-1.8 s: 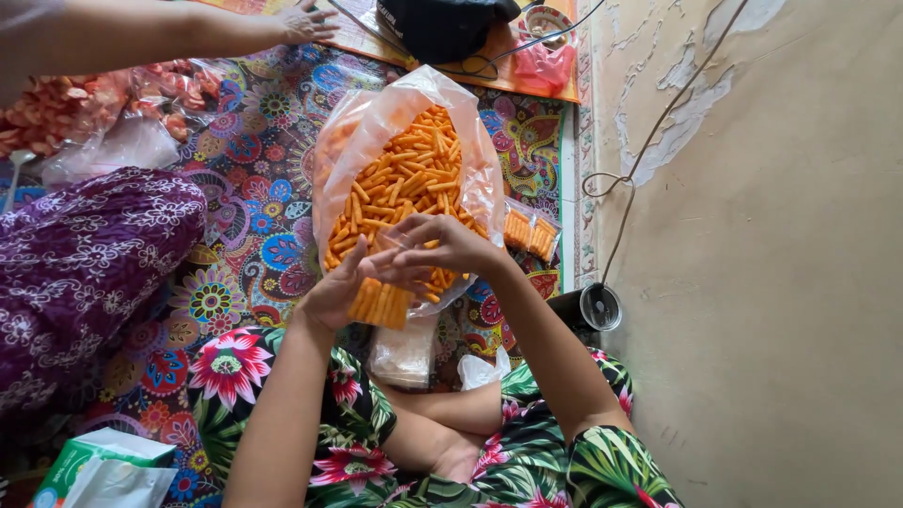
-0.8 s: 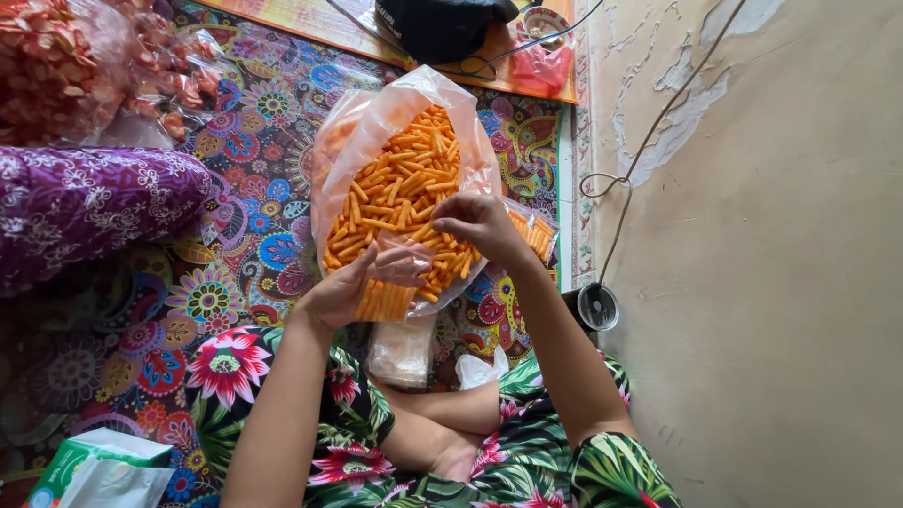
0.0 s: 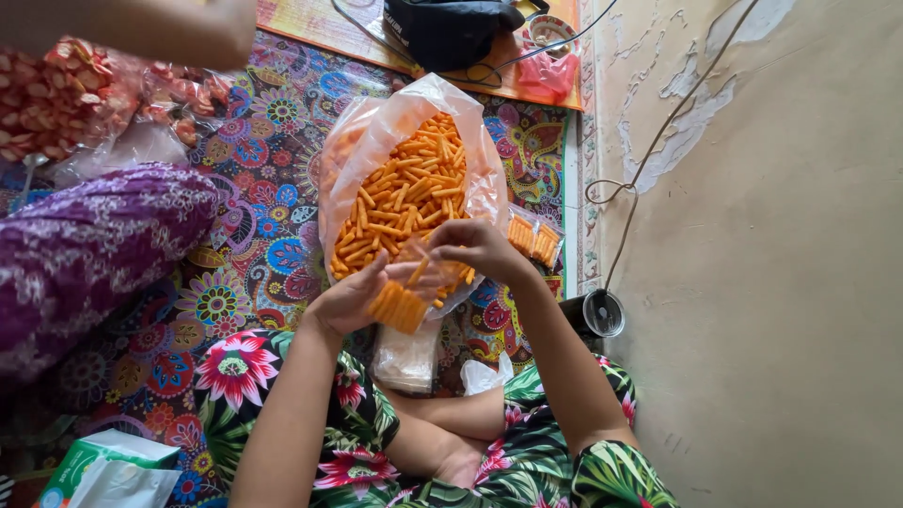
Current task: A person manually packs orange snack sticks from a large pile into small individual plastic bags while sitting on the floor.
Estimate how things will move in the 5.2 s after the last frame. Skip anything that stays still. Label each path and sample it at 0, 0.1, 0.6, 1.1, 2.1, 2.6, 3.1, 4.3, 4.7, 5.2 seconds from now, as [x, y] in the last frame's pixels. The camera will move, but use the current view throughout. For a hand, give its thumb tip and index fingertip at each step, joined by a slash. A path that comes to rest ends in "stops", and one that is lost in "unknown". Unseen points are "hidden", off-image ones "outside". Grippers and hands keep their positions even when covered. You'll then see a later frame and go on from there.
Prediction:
small clear bag of snack sticks: [409, 292] [413, 268] [404, 256] [410, 262] [401, 259] [383, 242] [392, 245] [404, 260] stops
orange snack stick: [418, 272] [419, 269] [427, 252] hidden hidden hidden hidden hidden hidden hidden
orange snack stick: hidden hidden hidden hidden hidden hidden [456, 232] [421, 257] hidden hidden
left hand: [383, 247]/[429, 265] [357, 229]/[417, 242] [379, 251]/[395, 241] [394, 257]/[409, 248] [385, 256]/[393, 243] [365, 237]/[371, 223] [372, 242]/[378, 226] [386, 249]/[391, 250] [395, 254]/[400, 253] [391, 253]/[398, 254]
right hand: [432, 256]/[429, 250] [444, 236]/[442, 229] [442, 249]/[446, 242] [435, 254]/[442, 256] [440, 265]/[404, 252] [418, 285]/[416, 272] [472, 245]/[474, 235] [438, 256]/[438, 250] [424, 261]/[428, 258] [431, 264]/[416, 258]

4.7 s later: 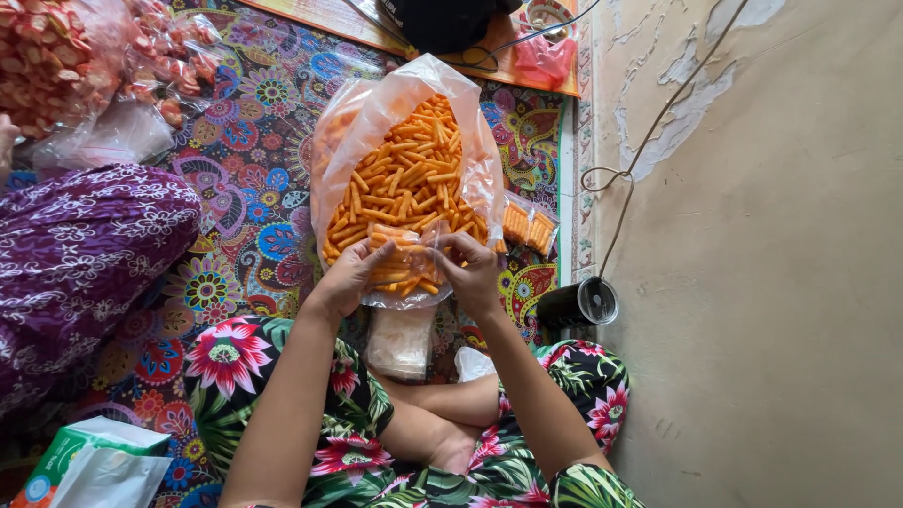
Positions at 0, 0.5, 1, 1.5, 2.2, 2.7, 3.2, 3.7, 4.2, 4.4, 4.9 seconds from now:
small clear bag of snack sticks: [404, 254] [402, 251] [390, 240] [384, 238] [397, 240] [400, 241] [402, 245] [406, 256] [414, 246] [413, 247] [390, 221]
orange snack stick: hidden hidden hidden hidden [465, 220] [439, 239] [419, 249] hidden hidden hidden hidden
left hand: [392, 243]/[397, 243] [388, 243]/[395, 244] [372, 224]/[379, 229] [362, 222]/[375, 224] [372, 225]/[385, 228] [377, 225]/[389, 229] [384, 229]/[395, 233] [393, 247]/[405, 240] [396, 262]/[403, 239] [394, 257]/[405, 238] [368, 235]/[373, 214]
right hand: [421, 252]/[426, 248] [429, 254]/[413, 248] [452, 244]/[429, 216] [429, 181]/[435, 172] [488, 213]/[486, 202] [459, 240]/[461, 233] [438, 250]/[439, 243] [409, 261]/[426, 270] [450, 256]/[425, 246] [452, 258]/[425, 250] [475, 224]/[463, 210]

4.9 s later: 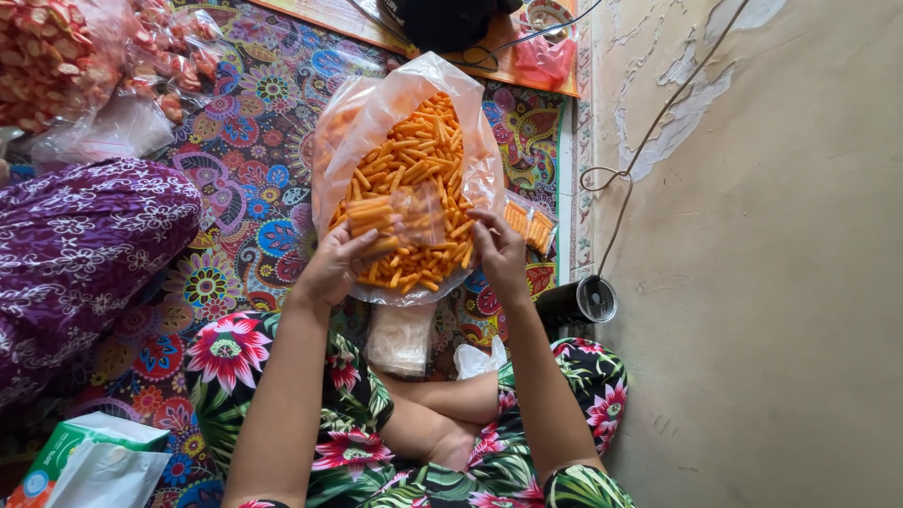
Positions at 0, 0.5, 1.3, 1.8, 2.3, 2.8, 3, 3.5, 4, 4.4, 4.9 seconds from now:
small clear bag of snack sticks: [394, 222] [392, 223] [403, 231] [404, 232] [414, 241] [415, 251] [415, 252] [418, 253] [410, 249] [397, 228] [397, 230]
orange snack stick: hidden hidden [465, 238] [474, 234] [446, 249] hidden hidden hidden hidden hidden hidden
left hand: [371, 235]/[376, 214] [371, 235]/[375, 213] [383, 245]/[386, 217] [384, 247]/[387, 218] [397, 253]/[402, 224] [401, 261]/[411, 238] [398, 265]/[408, 242] [402, 265]/[410, 244] [398, 260]/[403, 238] [379, 236]/[383, 218] [378, 239]/[381, 214]
right hand: [478, 226]/[467, 211] [415, 271]/[413, 266] [483, 240]/[484, 236] [490, 237]/[491, 235] [463, 247]/[465, 240] [430, 259]/[442, 266] [430, 266]/[431, 267] [451, 259]/[425, 244] [450, 255]/[423, 240] [459, 235]/[449, 237] [411, 276]/[416, 270]

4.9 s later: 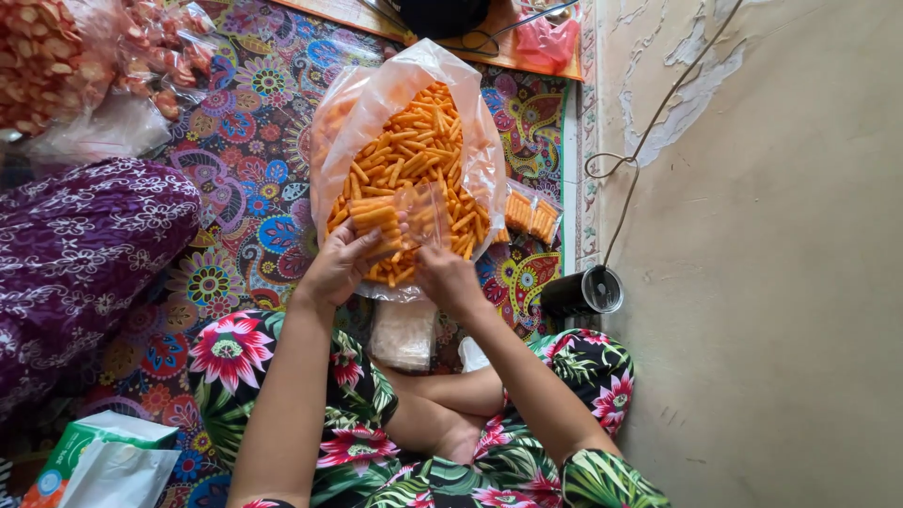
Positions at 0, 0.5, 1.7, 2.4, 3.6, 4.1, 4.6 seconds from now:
small clear bag of snack sticks: [397, 222] [409, 227] [413, 236] [415, 240] [390, 225] [402, 227] [407, 233]
orange snack stick: hidden [477, 219] [435, 242] hidden hidden hidden hidden
orange snack stick: hidden hidden hidden hidden hidden [471, 219] [439, 237]
left hand: [378, 231]/[380, 206] [388, 238]/[392, 213] [397, 245]/[404, 223] [400, 254]/[402, 225] [369, 219]/[373, 209] [376, 221]/[383, 207] [385, 229]/[391, 215]
right hand: [413, 268]/[418, 261] [499, 224]/[501, 221] [455, 240]/[453, 238] [451, 251]/[425, 251] [400, 262]/[399, 256] [489, 223]/[493, 216] [456, 231]/[457, 225]

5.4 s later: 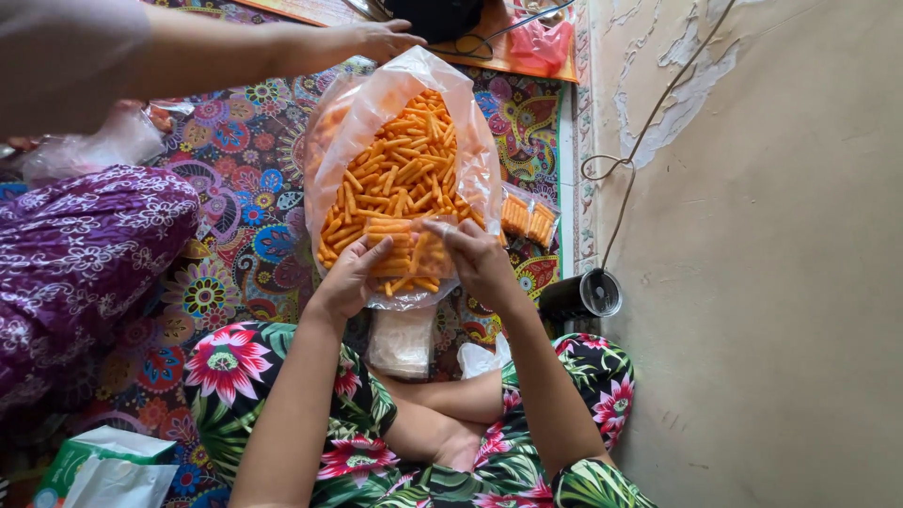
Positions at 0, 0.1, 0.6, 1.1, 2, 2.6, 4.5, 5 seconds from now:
small clear bag of snack sticks: [405, 247] [405, 244] [388, 232] [391, 231] [399, 241] [398, 238] [378, 219] [379, 219]
orange snack stick: hidden hidden hidden [464, 219] [421, 248] hidden hidden hidden
left hand: [388, 237]/[396, 229] [385, 238]/[393, 229] [363, 229]/[369, 219] [365, 228]/[372, 215] [378, 238]/[387, 224] [375, 235]/[382, 221] [350, 219]/[357, 203] [351, 221]/[359, 209]
right hand: [443, 243]/[442, 253] [437, 240]/[446, 252] [417, 278]/[412, 274] [478, 241]/[480, 229] [429, 243]/[429, 234] [445, 232]/[427, 233] [469, 365]/[466, 342] unknown

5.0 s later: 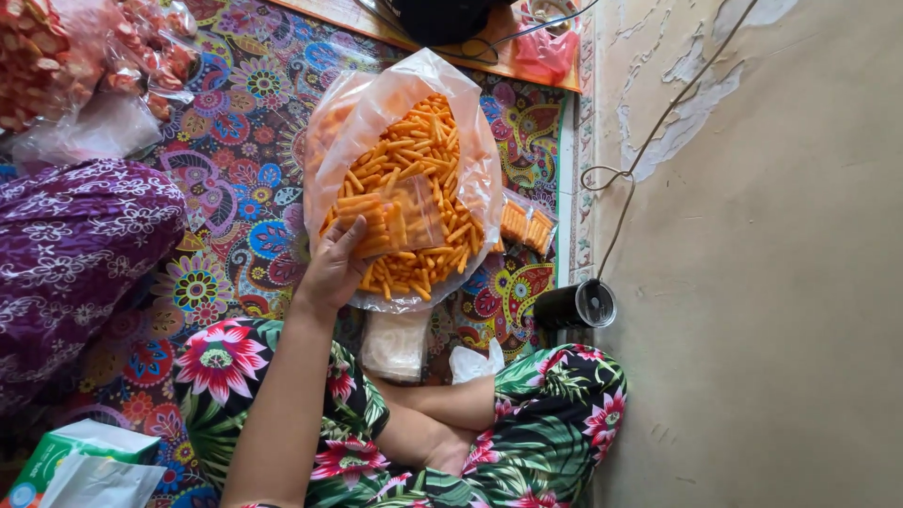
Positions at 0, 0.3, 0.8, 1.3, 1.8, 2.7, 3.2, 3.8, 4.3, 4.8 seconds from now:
small clear bag of snack sticks: [387, 219] [392, 216] [384, 219] [394, 222] [398, 225] [409, 240] [406, 236] [409, 235] [405, 228] [397, 220]
orange snack stick: hidden hidden hidden hidden [465, 212] [440, 242] hidden hidden hidden hidden
left hand: [359, 219]/[367, 208] [360, 219]/[367, 206] [356, 219]/[363, 203] [368, 224]/[374, 210] [371, 226]/[378, 213] [389, 238]/[395, 222] [385, 233]/[392, 218] [388, 233]/[396, 218] [385, 234]/[393, 216] [371, 227]/[376, 211]

